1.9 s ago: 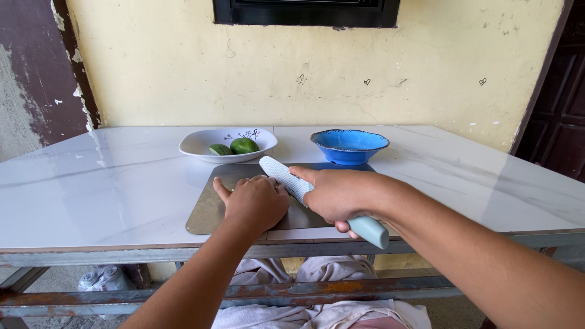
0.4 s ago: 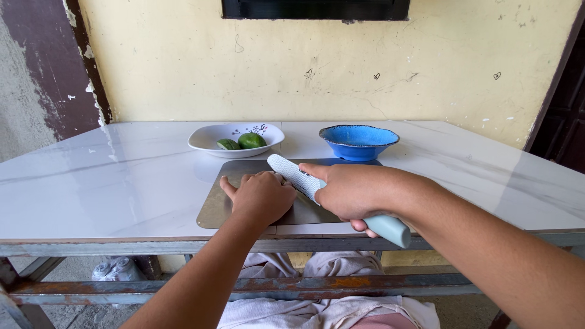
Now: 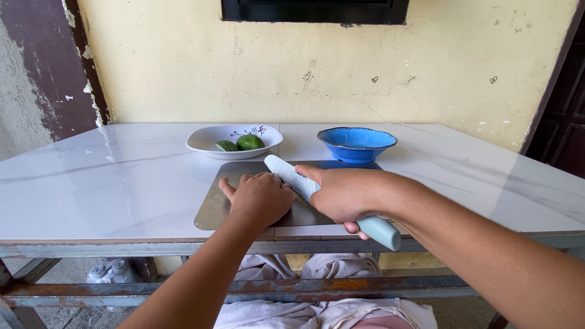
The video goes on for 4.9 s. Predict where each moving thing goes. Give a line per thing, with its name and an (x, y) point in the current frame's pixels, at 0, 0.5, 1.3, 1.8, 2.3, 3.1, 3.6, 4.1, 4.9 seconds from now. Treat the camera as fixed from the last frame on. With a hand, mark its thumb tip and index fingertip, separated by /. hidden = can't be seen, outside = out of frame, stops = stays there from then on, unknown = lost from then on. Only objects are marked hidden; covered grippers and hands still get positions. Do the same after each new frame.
pale blue kitchen knife: (325, 200) (324, 195) (313, 195) (330, 195) (330, 190) (322, 199) (312, 195) (314, 195) (331, 183)
left hand: (282, 192)/(278, 194) (282, 191)/(277, 193) (279, 190)/(278, 195) (278, 189)/(271, 192) (283, 186)/(272, 187) (282, 185)/(276, 192) (280, 189)/(278, 195) (279, 189)/(274, 193) (264, 186)/(266, 178)
right hand: (324, 204)/(301, 165) (325, 202)/(293, 165) (316, 203)/(292, 165) (318, 197)/(299, 163) (318, 193)/(300, 161) (325, 208)/(294, 166) (320, 207)/(287, 162) (322, 208)/(287, 162) (320, 193)/(301, 160)

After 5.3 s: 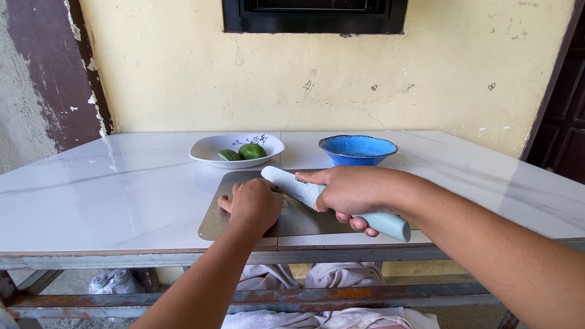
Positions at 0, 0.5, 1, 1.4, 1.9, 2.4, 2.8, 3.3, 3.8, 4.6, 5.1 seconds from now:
pale blue kitchen knife: (330, 201) (309, 202) (342, 186) (330, 187) (341, 193) (337, 198) (341, 201) (336, 199) (336, 202) (329, 206) (327, 208)
left hand: (270, 201)/(275, 195) (274, 200)/(276, 197) (265, 191)/(271, 188) (247, 176)/(248, 162) (275, 203)/(276, 197) (264, 193)/(270, 194) (261, 190)/(269, 187) (283, 199)/(273, 196) (276, 199)/(277, 197) stops
right hand: (319, 209)/(299, 175) (318, 213)/(286, 172) (330, 193)/(305, 160) (320, 195)/(290, 165) (329, 202)/(302, 169) (326, 208)/(303, 171) (327, 213)/(308, 175) (322, 206)/(304, 172) (323, 208)/(306, 173) (329, 215)/(303, 177) (318, 215)/(301, 178)

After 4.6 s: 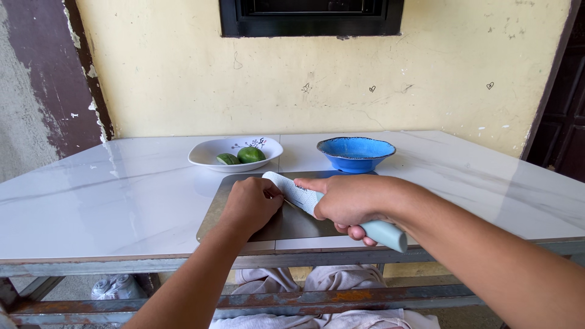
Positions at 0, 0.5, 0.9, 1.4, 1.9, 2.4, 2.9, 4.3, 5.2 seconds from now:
pale blue kitchen knife: (327, 209) (326, 211) (326, 210) (307, 206) (325, 213) (314, 212) (326, 213) (316, 208) (332, 202)
bunch of sliced cucumber strips: (286, 203) (285, 204) (284, 204) (283, 203) (282, 202) (279, 200) (275, 198) (274, 201) (281, 199)
left hand: (279, 199)/(278, 194) (279, 199)/(277, 196) (278, 199)/(277, 196) (273, 199)/(277, 196) (275, 198)/(275, 196) (275, 200)/(275, 198) (273, 202)/(270, 195) (268, 200)/(268, 200) (267, 199)/(268, 199)
right hand: (327, 218)/(301, 180) (316, 219)/(299, 181) (320, 218)/(300, 178) (313, 214)/(284, 176) (316, 221)/(298, 181) (324, 223)/(292, 180) (319, 224)/(299, 182) (314, 217)/(289, 179) (322, 213)/(303, 173)

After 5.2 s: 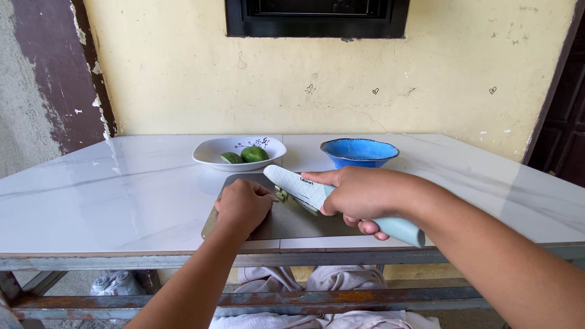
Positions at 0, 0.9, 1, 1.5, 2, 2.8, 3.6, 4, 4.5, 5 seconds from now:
pale blue kitchen knife: (335, 202) (300, 223) (305, 217) (337, 206) (332, 208) (278, 212) (278, 194) (301, 209) (263, 221) (269, 228)
bunch of sliced cucumber strips: (286, 198) (286, 190) (286, 190) (286, 190) (288, 194) (238, 199) stops
left hand: (270, 199)/(270, 199) (267, 198)/(264, 199) (266, 199)/(266, 198) (260, 196)/(270, 187) (256, 196)/(267, 187) (226, 172)/(233, 175) (237, 167)/(246, 167) (232, 168)/(244, 167) (219, 161)/(229, 158) (224, 158)/(230, 159)
right hand: (326, 213)/(307, 174) (310, 236)/(271, 195) (314, 233)/(278, 187) (341, 216)/(310, 177) (340, 216)/(308, 179) (277, 223)/(286, 178) (271, 186)/(274, 193) (291, 206)/(290, 216) (253, 221)/(259, 235) (262, 230)/(265, 243)

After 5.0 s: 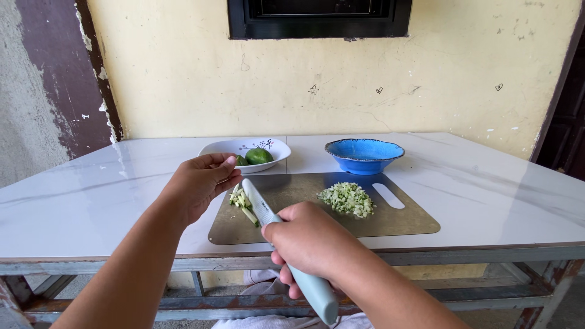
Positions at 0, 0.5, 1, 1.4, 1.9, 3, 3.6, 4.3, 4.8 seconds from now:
pale blue kitchen knife: (275, 230) (353, 211) (354, 218) (346, 217) (348, 217) (348, 214) (338, 212) (338, 214) (346, 218)
left hand: (230, 161)/(236, 161) (302, 201)/(304, 191) (308, 198)/(311, 196) (310, 199)/(311, 196) (310, 200)/(312, 196) (309, 199)/(308, 198) stops
right hand: (269, 232)/(272, 245) (338, 206)/(342, 220) (342, 215)/(341, 195) (336, 213)/(331, 190) (338, 211)/(331, 185) (334, 207)/(328, 187) (328, 208)/(327, 182) (329, 212)/(323, 184) (334, 211)/(328, 188)

